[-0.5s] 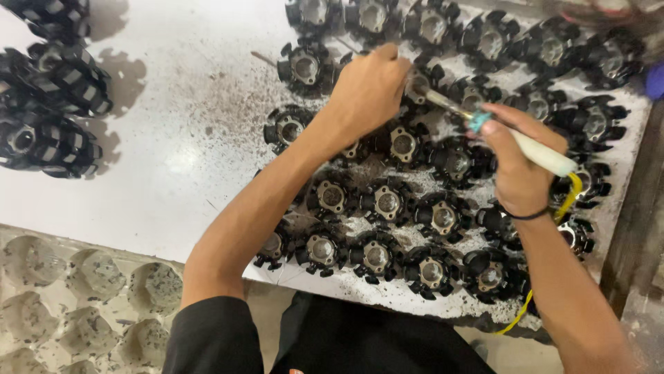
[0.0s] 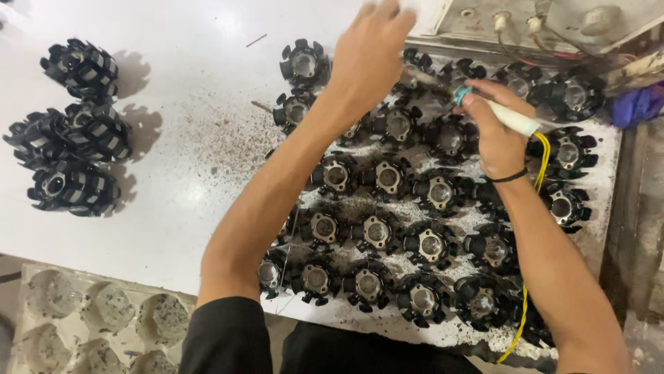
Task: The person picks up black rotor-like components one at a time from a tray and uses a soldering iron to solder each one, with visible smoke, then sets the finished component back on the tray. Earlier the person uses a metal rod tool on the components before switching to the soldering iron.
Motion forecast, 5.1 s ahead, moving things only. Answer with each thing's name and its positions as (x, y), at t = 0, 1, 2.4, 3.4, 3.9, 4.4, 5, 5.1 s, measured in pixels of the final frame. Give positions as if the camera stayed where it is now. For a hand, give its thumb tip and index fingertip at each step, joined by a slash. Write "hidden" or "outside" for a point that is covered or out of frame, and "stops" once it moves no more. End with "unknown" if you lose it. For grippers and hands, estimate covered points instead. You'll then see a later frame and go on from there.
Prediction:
white soldering iron with teal collar: (477, 103) (470, 104) (529, 123) (522, 123) (522, 126) (524, 124) (509, 189) (511, 189)
thin solder wire: (295, 220) (308, 201) hidden (349, 184) (352, 186) (348, 190) (273, 311) (275, 310)
left hand: (398, 35)/(413, 18) (388, 66)/(394, 65) unknown
right hand: (469, 99)/(467, 85) (460, 102)/(458, 89) (524, 121)/(521, 107) (520, 120)/(514, 108) (519, 122)/(516, 108) (528, 120)/(525, 104) (506, 186)/(505, 169) (507, 186)/(507, 169)

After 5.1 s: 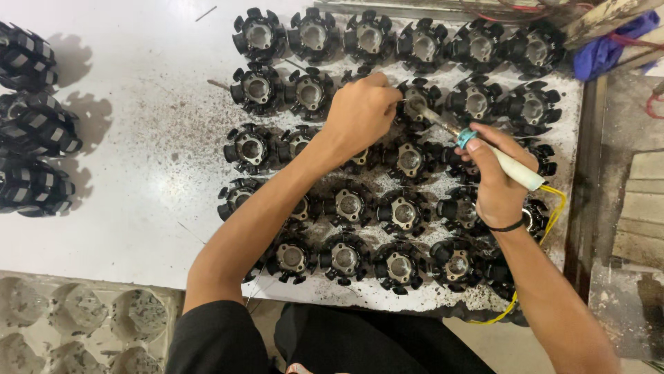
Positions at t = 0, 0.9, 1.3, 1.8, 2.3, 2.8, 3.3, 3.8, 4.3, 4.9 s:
white soldering iron with teal collar: (478, 146) (477, 149) (476, 151) (479, 150) (506, 194) (472, 214) (466, 214) (468, 215) (469, 215) (485, 224)
thin solder wire: (252, 291) (261, 273) (262, 272) (262, 273) (248, 291) (240, 305) (257, 289) (263, 293) (263, 291) hidden
left hand: (390, 106)/(392, 104) (394, 100)/(402, 100) (396, 100)/(399, 100) (395, 101)/(398, 101) (389, 128)/(394, 122) (387, 160)/(391, 157) (391, 165)/(392, 163) (389, 159)/(393, 158) (388, 160)/(395, 158) (383, 196)/(392, 187)
right hand: (474, 143)/(473, 127) (474, 145)/(470, 129) (474, 145)/(472, 131) (478, 145)/(476, 129) (503, 187)/(499, 170) (467, 210)/(467, 194) (464, 210)/(463, 195) (466, 212)/(466, 196) (472, 211)/(472, 194) (489, 222)/(491, 204)

